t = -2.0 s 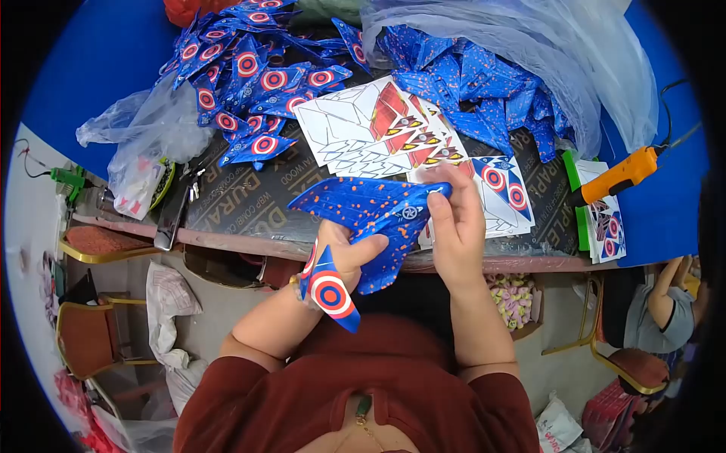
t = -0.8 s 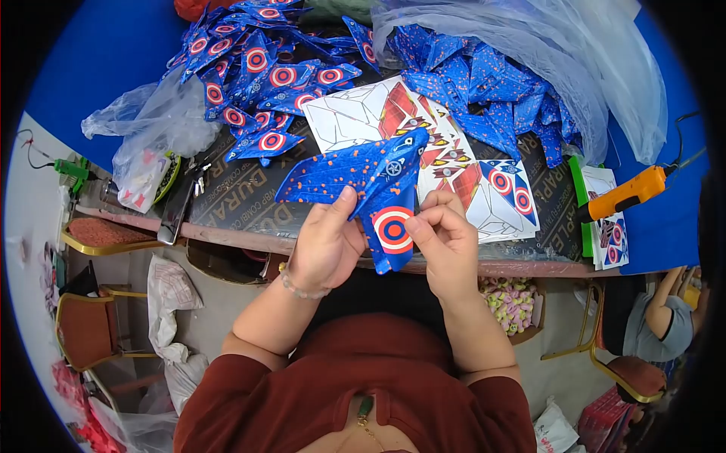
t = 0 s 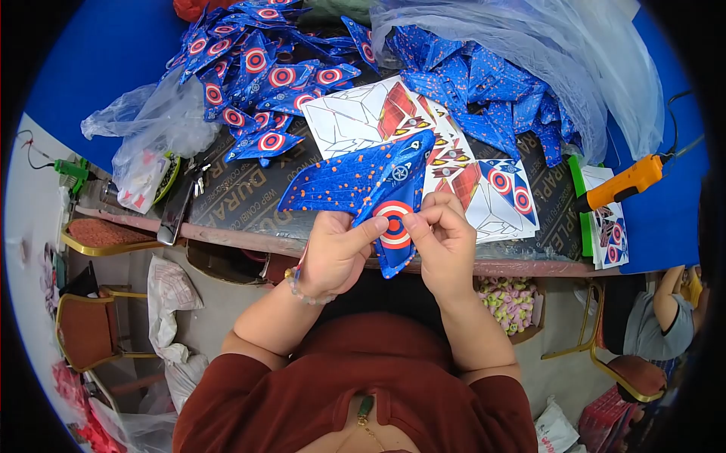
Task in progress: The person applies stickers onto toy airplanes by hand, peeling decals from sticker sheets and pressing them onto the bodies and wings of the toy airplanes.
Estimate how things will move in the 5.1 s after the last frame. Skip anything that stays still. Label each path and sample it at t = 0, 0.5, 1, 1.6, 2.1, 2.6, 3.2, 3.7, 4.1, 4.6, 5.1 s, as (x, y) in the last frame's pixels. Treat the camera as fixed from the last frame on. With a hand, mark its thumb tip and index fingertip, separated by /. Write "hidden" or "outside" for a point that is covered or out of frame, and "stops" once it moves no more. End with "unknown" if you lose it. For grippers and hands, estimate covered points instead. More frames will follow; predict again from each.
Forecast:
blue speckled toy airplane: (374, 190) (379, 200) (376, 205) (372, 192) (372, 190) (380, 214) (375, 218) (371, 221) stops
blue wing sticker with red target: (394, 224) (395, 235) (387, 240) (382, 225) (383, 226) (378, 242) (372, 247) (366, 251) (369, 254) stops
blue wing sticker with red target: (301, 266) (306, 266) hidden hidden hidden (310, 243) (340, 297) (378, 195) (371, 198) stops
left hand: (386, 220)/(384, 183) (390, 227)/(386, 187) (364, 199)/(391, 184) (356, 186)/(384, 175) (355, 183)/(382, 173) (383, 221)/(404, 201) (403, 269)/(424, 250) (381, 238)/(393, 184) (385, 243)/(397, 194) (385, 220)/(396, 195) (383, 217)/(399, 198)
right hand: (405, 220)/(411, 226) (408, 220)/(471, 161) (418, 229)/(430, 193) (365, 294)/(374, 256) (377, 295)/(382, 240) (424, 257)/(431, 213) (371, 285)/(365, 268) (394, 197)/(399, 195) (386, 199)/(395, 197) stops

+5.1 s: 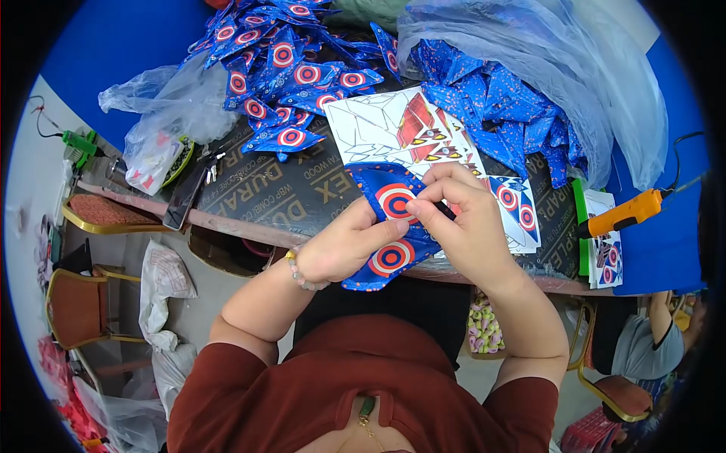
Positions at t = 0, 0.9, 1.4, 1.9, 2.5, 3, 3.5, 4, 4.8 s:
blue speckled toy airplane: (395, 229) (405, 242) (409, 251) (348, 51) hidden hidden hidden hidden hidden
white sticker sheet with red and blue decals: (508, 213) (508, 213) (508, 213) (508, 213) (511, 221) (521, 232) (493, 247) (489, 245) (447, 230)
blue wing sticker with red target: (391, 258) (399, 268) (401, 276) (372, 71) hidden hidden hidden hidden hidden
blue wing sticker with red target: (396, 204) (409, 222) (412, 227) (317, 53) hidden hidden hidden hidden hidden
blue wing sticker with red target: (528, 217) (528, 217) (528, 217) (531, 219) (535, 220) (526, 223) (469, 236) (465, 227) (457, 218)
blue wing sticker with red target: (507, 198) (507, 198) (507, 198) (512, 199) (516, 200) (504, 210) (492, 220) (477, 208) (436, 175)
small blue star sticker: hidden hidden hidden hidden hidden hidden (457, 204) (432, 191) (389, 169)
left hand: (408, 221)/(422, 204) (389, 203)/(406, 191) (384, 197)/(404, 192) (281, 74)/(282, 55) (409, 222)/(418, 202) (390, 204)/(411, 200) (431, 272)/(437, 260) (430, 261)/(435, 243) (401, 223)/(402, 168)
right hand: (413, 207)/(421, 204) (412, 221)/(433, 224) (407, 252)/(413, 231) (511, 202)/(502, 185) (443, 259)/(477, 223) (466, 262)/(469, 249) (445, 264)/(457, 241) (468, 248)/(467, 240) (480, 214)/(463, 212)

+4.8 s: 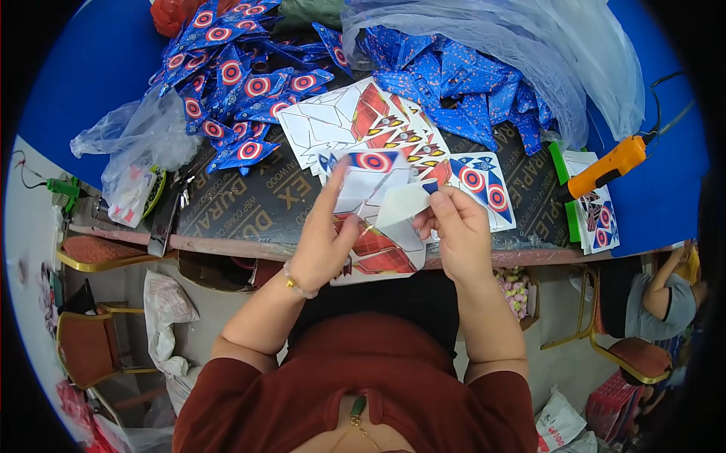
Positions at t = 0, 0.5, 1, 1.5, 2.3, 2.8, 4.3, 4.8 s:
white sticker sheet with red and blue decals: (374, 217) (379, 234) (371, 233) (364, 247) (385, 211) (390, 233) (423, 222) (382, 213)
blue wing sticker with red target: (405, 203) (373, 229) (368, 224) (381, 251) (328, 277) (316, 290) (347, 286) hidden
blue wing sticker with red target: (375, 162) (390, 177) (380, 187) (387, 184) (400, 180) (413, 209) (312, 263) (299, 270)
small blue star sticker: (331, 165) (349, 171) (350, 179) (374, 189) (374, 166) (373, 213) hidden (366, 190)
tiny blue eye sticker: hidden (339, 164) hidden hidden hidden (362, 203) hidden (351, 184)
tiny blue eye sticker: hidden hidden hidden hidden hidden (352, 245) hidden (364, 226)
left hand: (353, 217)/(344, 162) (364, 229)/(362, 223) (366, 239)/(360, 231) (369, 253)/(366, 242) (371, 230)/(378, 175) (379, 251)/(386, 212) (383, 242)/(391, 216) (340, 199)/(367, 194)
right hand: (433, 194)/(417, 196) (393, 235)/(398, 203) (403, 239)/(390, 217) (416, 269)/(406, 252) (354, 293)/(349, 295) (391, 229)/(399, 182) (349, 307)/(333, 257) (390, 238)/(384, 214)

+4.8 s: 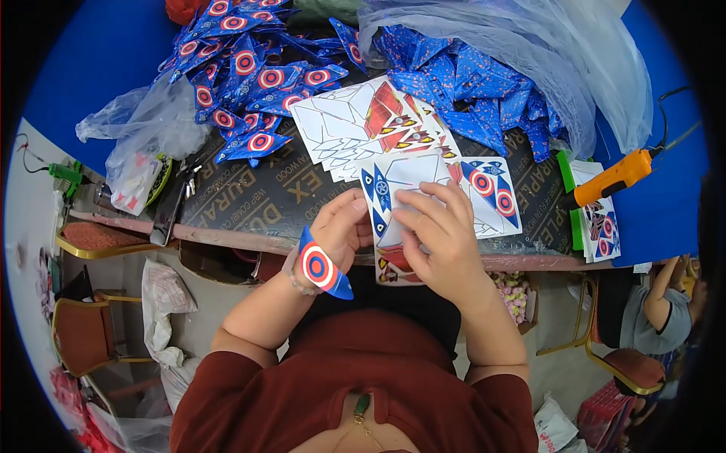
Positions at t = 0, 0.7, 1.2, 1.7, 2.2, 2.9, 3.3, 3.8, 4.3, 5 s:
white sticker sheet with red and blue decals: (406, 212) (409, 216) (412, 182) (420, 197) (415, 210) (423, 209) (430, 206) (418, 200) (415, 201) (406, 185)
blue wing sticker with red target: (318, 266) (326, 298) (326, 297) (335, 299) (337, 302) (330, 288) (328, 285) (335, 299) (340, 300) (329, 291)
small blue star sticker: (382, 188) (394, 228) (388, 219) (393, 229) (410, 256) (370, 264) (360, 252) (367, 271) (372, 276) (356, 258)
tiny blue eye sticker: (368, 181) (377, 232) (373, 227) (378, 235) (384, 243) (374, 213) (389, 223) (391, 236) (394, 238) (331, 213)
tiny blue eye sticker: (379, 224) hidden hidden hidden hidden hidden hidden hidden hidden (412, 230)
left hand: (357, 195)/(383, 192) (390, 249)/(403, 239) (374, 231)/(396, 232) (385, 242)/(395, 238) (386, 242)/(396, 237) (396, 252)/(400, 215) (377, 227)/(387, 216) (387, 241)/(389, 238) (385, 246)/(384, 238) (371, 228)/(382, 213)
right hand: (404, 237)/(401, 213) (395, 257)/(408, 228) (404, 239)/(409, 215) (410, 238)/(414, 222) (416, 231)/(419, 222) (392, 242)/(393, 214) (399, 241)/(402, 219) (403, 248)/(406, 235) (407, 239)/(411, 230) (411, 242)/(415, 225)

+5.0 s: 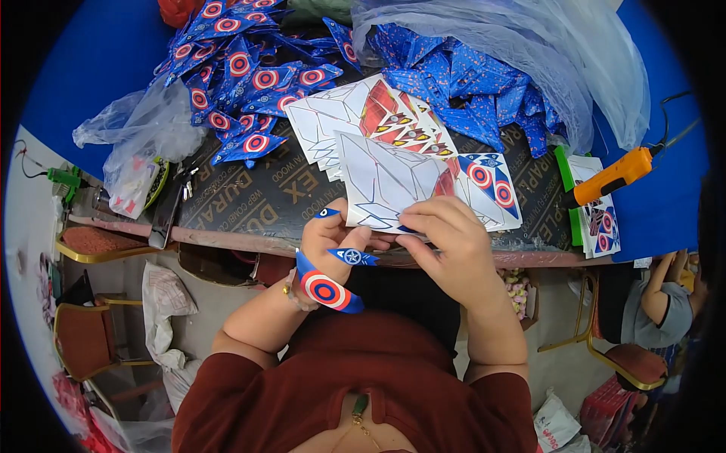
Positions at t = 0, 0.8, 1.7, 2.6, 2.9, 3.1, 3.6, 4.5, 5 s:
blue speckled toy airplane: hidden hidden hidden hidden hidden hidden hidden (447, 230) (430, 238)
white sticker sheet with red and blue decals: (399, 183) (401, 187) (401, 171) (327, 117) (327, 117) (327, 117) (349, 112) (376, 126) (376, 126)
blue wing sticker with red target: hidden hidden hidden hidden hidden hidden (339, 189) (380, 273) (366, 281)
blue wing sticker with red target: (324, 291) (329, 297) (324, 270) (313, 278) (324, 286) (329, 279) (326, 163) (348, 250) (337, 252)
small blue star sticker: (352, 257) (360, 271) (352, 240) (347, 238) (354, 246) (362, 240) (363, 172) (417, 251) (405, 255)
tiny blue eye sticker: (326, 213) (341, 228) (328, 200) (358, 210) (357, 213) (367, 209) (361, 146) (412, 209) (388, 203)
tiny blue eye sticker: (407, 229) (423, 238) (455, 206) (397, 230) (396, 229) (402, 222) hidden hidden (445, 218)
left hand: (366, 227)/(377, 211) (372, 241)/(388, 221) (359, 212)/(373, 189) (375, 220)/(400, 239) (379, 222)/(399, 227) (384, 216)/(406, 223) (377, 170)/(370, 133) (435, 239)/(459, 176) (428, 242)/(424, 192)
right hand: (406, 240)/(409, 223) (427, 220)/(429, 221) (460, 203)/(458, 202) (397, 244)/(424, 220) (407, 239)/(418, 219) (411, 227)/(416, 219) (489, 144)/(503, 109) (463, 231)/(497, 167) (452, 223)/(454, 219)

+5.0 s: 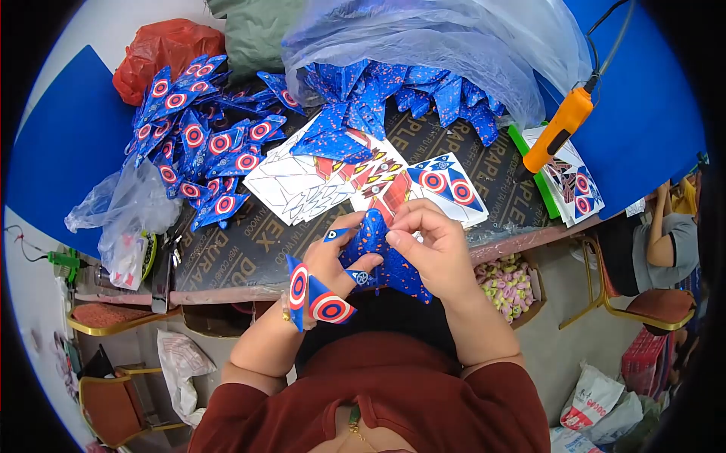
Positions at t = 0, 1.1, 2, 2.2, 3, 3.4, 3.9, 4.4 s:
blue speckled toy airplane: (380, 256) (373, 260) (326, 175) (325, 179) (327, 186) (314, 195) (310, 198) (319, 188)
blue wing sticker with red target: (330, 308) (332, 324) hidden hidden hidden hidden hidden hidden
blue wing sticker with red target: (298, 288) (297, 308) (299, 282) (310, 279) (281, 284) (286, 294) (284, 299) (276, 298)
small blue star sticker: (361, 277) (358, 291) hidden hidden (304, 245) (308, 255) (306, 261) (283, 259)
tiny blue eye sticker: (334, 234) (328, 260) (339, 236) (352, 232) (354, 234) (343, 244) (338, 246) hidden
tiny blue eye sticker: (383, 236) (368, 242) hidden hidden hidden hidden hidden hidden
left hand: (379, 260)/(365, 216) (375, 271)/(364, 226) (342, 218)/(356, 184) (351, 222)/(362, 191) (328, 224)/(321, 193) (324, 233)/(315, 204) (325, 237)/(312, 207) (295, 231)/(229, 191)
right hand: (391, 238)/(392, 234) (377, 245)/(382, 226) (353, 250)/(349, 242) (360, 241)/(356, 240) (357, 235)/(360, 233) (348, 243)/(351, 242) (343, 241)/(352, 235) (362, 236)/(357, 223)

